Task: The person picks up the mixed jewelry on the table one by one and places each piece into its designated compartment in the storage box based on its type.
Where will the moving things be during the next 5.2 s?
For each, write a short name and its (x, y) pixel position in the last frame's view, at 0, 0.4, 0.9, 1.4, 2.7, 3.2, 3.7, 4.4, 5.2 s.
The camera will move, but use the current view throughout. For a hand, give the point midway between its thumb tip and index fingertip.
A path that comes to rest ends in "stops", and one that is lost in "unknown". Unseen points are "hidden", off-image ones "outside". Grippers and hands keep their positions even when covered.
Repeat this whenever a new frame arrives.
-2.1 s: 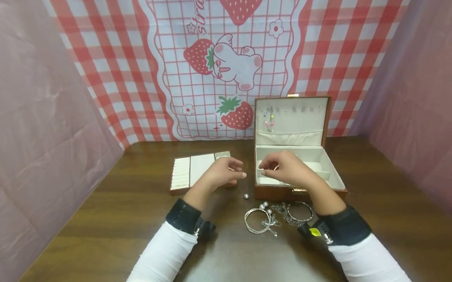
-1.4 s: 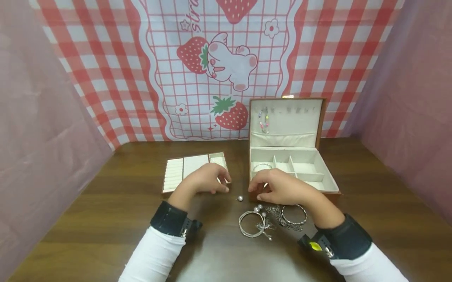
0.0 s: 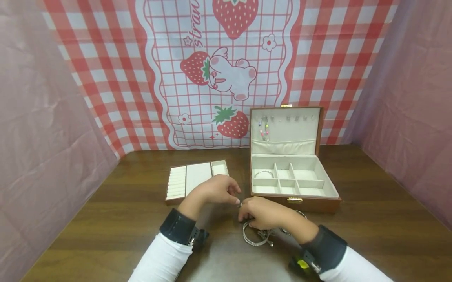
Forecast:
silver bangle with ball charms: (256, 234) (254, 235) (253, 235) (252, 234) (265, 194) (263, 174) (259, 169) (259, 170) (263, 169)
left hand: (243, 197) (244, 195) (242, 192) (242, 191) (247, 177) (251, 166) (254, 170) stops
right hand: (251, 221) (253, 221) (253, 221) (253, 219) (269, 180) (275, 163) (273, 161) (272, 159) (276, 159)

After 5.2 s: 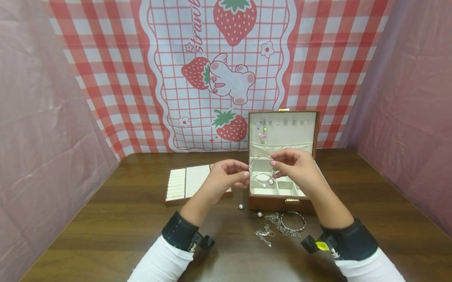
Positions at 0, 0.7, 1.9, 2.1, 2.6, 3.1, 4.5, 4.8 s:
silver bangle with ball charms: (261, 170) (285, 154) (307, 155) (306, 161) (303, 174) (304, 177) stops
right hand: (274, 160) (298, 146) (312, 145) (311, 152) (306, 162) (306, 167) (290, 161) (284, 163)

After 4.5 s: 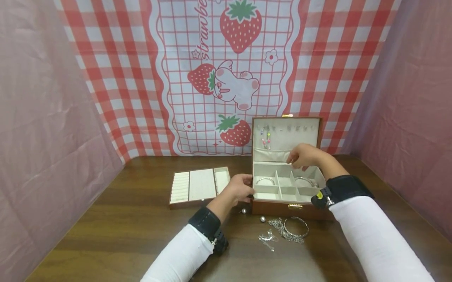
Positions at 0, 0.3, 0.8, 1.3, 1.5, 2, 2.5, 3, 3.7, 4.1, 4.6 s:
left hand: (258, 184) (258, 184) (256, 186) (252, 190) (256, 191) (257, 189) (252, 196) stops
right hand: (293, 165) (287, 167) (283, 173) (276, 185) (274, 188) (266, 194) (269, 227) (271, 231) (272, 231) (272, 232) (267, 235)

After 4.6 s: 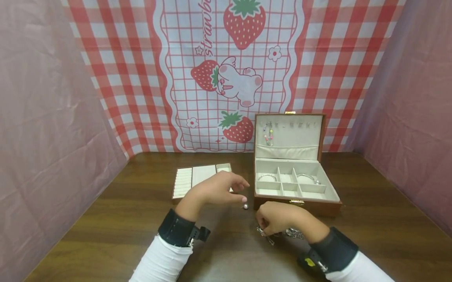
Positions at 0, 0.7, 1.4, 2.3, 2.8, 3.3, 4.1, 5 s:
thin silver chain necklace: (265, 233) (266, 231) (267, 224) (271, 198) (285, 204) (278, 207) (250, 200) (251, 208)
left hand: (251, 193) (251, 194) (255, 193) (276, 211) (273, 211) (265, 189) (255, 172) (253, 169)
right hand: (269, 231) (273, 217) (274, 195) (280, 178) (293, 167) (296, 162) (261, 209) (258, 189)

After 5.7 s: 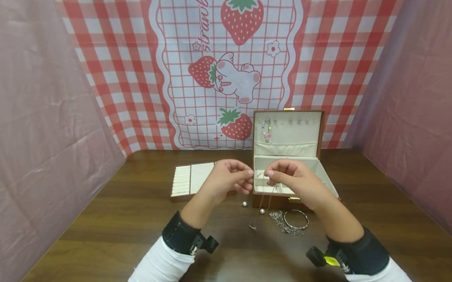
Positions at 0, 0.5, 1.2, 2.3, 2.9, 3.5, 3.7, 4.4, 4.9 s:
thin silver chain necklace: (264, 202) (271, 202) (288, 160) (286, 138) (287, 138) (287, 140) stops
right hand: (270, 175) (279, 168) (293, 129) (291, 109) (293, 112) (295, 117) (296, 118) (297, 131) (302, 149)

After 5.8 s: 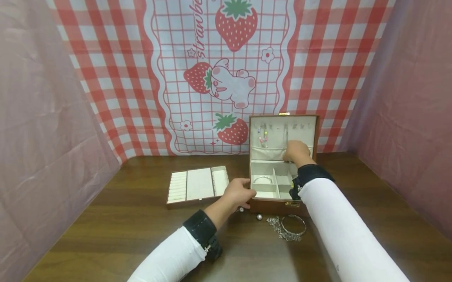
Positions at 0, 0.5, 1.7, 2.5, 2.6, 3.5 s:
left hand: (256, 186) (256, 186) (279, 145) (277, 152) stops
right hand: (290, 156) (296, 158) (295, 146) (293, 130) (292, 130) (291, 140)

